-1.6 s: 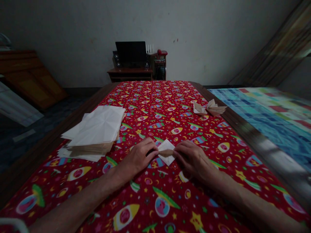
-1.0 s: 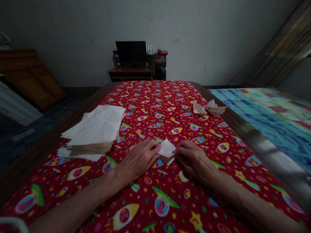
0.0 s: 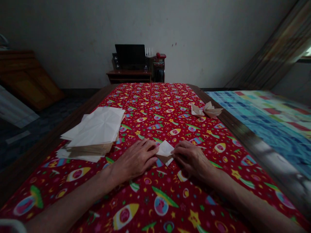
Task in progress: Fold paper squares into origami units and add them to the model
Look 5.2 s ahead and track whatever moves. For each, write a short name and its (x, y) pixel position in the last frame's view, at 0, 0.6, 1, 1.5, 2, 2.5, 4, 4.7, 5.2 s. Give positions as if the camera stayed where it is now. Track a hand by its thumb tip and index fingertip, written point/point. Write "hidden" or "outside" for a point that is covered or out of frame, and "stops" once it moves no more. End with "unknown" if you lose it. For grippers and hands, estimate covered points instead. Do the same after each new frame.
left hand: (157, 159)/(160, 152) (160, 153)/(159, 153) (158, 155)/(159, 153) (158, 150)/(157, 153) (158, 147)/(157, 151) (164, 158)/(170, 153) (152, 160)/(160, 154) (157, 146)/(154, 152) (168, 140)/(165, 148)
right hand: (175, 155)/(174, 158) (174, 153)/(176, 155) (175, 152)/(177, 156) (175, 152)/(175, 155) (176, 153)/(175, 153) (175, 150)/(179, 155) (183, 171)/(175, 154) (167, 154)/(171, 154) (167, 153)/(165, 141)

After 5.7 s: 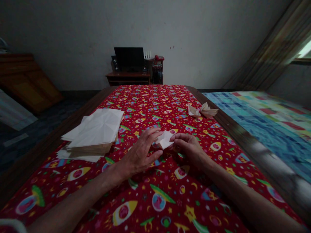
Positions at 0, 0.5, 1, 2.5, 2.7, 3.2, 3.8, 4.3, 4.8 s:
left hand: (161, 151)/(165, 134) (159, 155)/(165, 152) (155, 158)/(168, 157) (157, 142)/(156, 147) (157, 141)/(156, 147) (158, 142)/(156, 146) (156, 150)/(170, 143) (152, 153)/(168, 144) (147, 155)/(159, 145)
right hand: (174, 141)/(171, 141) (175, 148)/(172, 149) (177, 154)/(170, 153) (172, 141)/(173, 146) (171, 141)/(173, 146) (170, 141)/(174, 143) (170, 140)/(172, 141) (171, 153)/(162, 145) (175, 159)/(168, 145)

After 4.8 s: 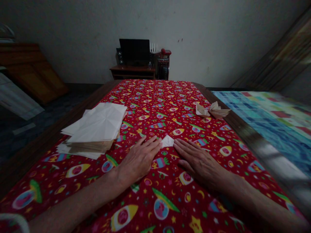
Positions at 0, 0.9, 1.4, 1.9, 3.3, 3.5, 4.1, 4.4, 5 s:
left hand: (149, 155)/(163, 145) (164, 143)/(161, 143) (168, 143)/(165, 145) (173, 153)/(173, 146) (168, 147)/(169, 150) (168, 147)/(166, 151) (170, 149)/(167, 143) (164, 146)/(167, 140) (164, 147)/(170, 143)
right hand: (180, 162)/(173, 145) (179, 153)/(176, 151) (174, 142)/(176, 140) (175, 147)/(167, 141) (172, 149)/(167, 148) (173, 147)/(172, 148) (174, 149)/(173, 152) (174, 147)/(175, 146) (175, 147)/(170, 143)

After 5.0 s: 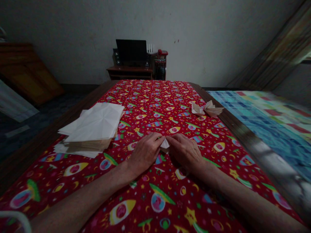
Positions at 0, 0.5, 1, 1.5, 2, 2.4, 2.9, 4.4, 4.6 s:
left hand: (161, 145)/(166, 140) (160, 144)/(167, 140) (159, 144)/(168, 140) (162, 145)/(166, 144) (161, 149)/(164, 150) (160, 145)/(159, 148) (159, 145)/(156, 145) (158, 147)/(157, 148) (157, 147)/(157, 148)
right hand: (171, 144)/(167, 141) (170, 143)/(168, 140) (167, 143)/(167, 141) (173, 147)/(170, 146) (176, 152)/(174, 155) (173, 146)/(174, 150) (172, 145)/(175, 149) (169, 146)/(168, 150) (169, 146)/(169, 150)

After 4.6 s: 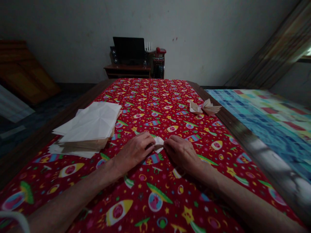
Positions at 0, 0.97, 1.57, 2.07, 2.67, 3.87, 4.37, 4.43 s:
left hand: (155, 146)/(155, 147) (151, 144)/(151, 146) (150, 146)/(150, 148) (152, 145)/(149, 148) (151, 145)/(150, 143) (152, 140)/(151, 141) (157, 140)/(156, 145) (157, 139)/(157, 143)
right hand: (166, 145)/(167, 149) (164, 144)/(164, 147) (163, 144)/(165, 148) (163, 144)/(165, 146) (164, 143)/(167, 145) (162, 140)/(162, 142) stops

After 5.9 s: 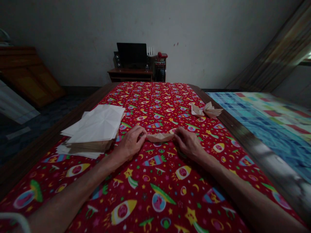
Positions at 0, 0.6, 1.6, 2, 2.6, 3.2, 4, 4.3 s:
small folded origami paper: (160, 138) (162, 139) (159, 141) (158, 144) (159, 142) (162, 141) (159, 136) (156, 141)
left hand: (146, 135)/(147, 137) (159, 143)/(161, 137) (161, 146)/(159, 131) (162, 148)/(162, 151) (157, 143)/(150, 146) (153, 139)/(153, 140) (155, 132)/(155, 135) (156, 136)/(155, 142)
right hand: (175, 136)/(176, 138) (173, 139)/(174, 139) (168, 146)/(172, 151) (166, 152)/(170, 156) (169, 148)/(177, 152) (176, 148)/(177, 151) (172, 145)/(177, 152) (167, 149)/(172, 155)

